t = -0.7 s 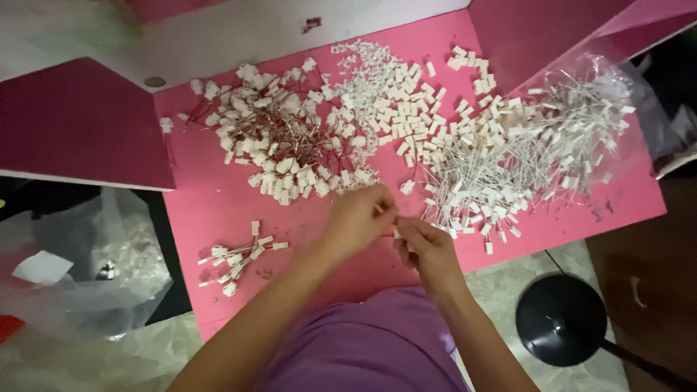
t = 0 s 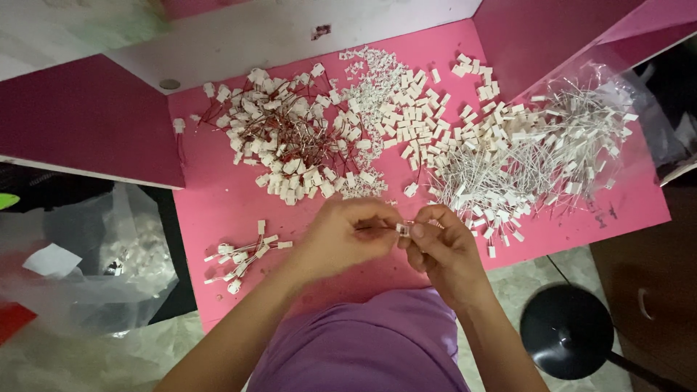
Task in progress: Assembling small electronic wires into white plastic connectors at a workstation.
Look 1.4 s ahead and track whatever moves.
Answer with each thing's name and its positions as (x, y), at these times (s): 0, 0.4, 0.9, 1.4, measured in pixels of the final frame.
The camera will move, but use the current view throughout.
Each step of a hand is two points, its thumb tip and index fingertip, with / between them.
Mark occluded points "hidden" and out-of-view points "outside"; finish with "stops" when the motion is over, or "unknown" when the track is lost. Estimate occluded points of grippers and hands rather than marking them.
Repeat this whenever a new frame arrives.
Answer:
small white plastic connector housing: (403, 230) (406, 228) (404, 249) (430, 267)
red wire with white plug: (377, 228) (385, 229) (386, 251) (399, 272)
left hand: (396, 238)/(405, 225) (396, 238)/(397, 221) (395, 249)/(401, 234) (435, 205)/(433, 194)
right hand: (417, 228)/(412, 225) (425, 225)/(419, 223) (415, 246)/(411, 247) (434, 252)/(430, 264)

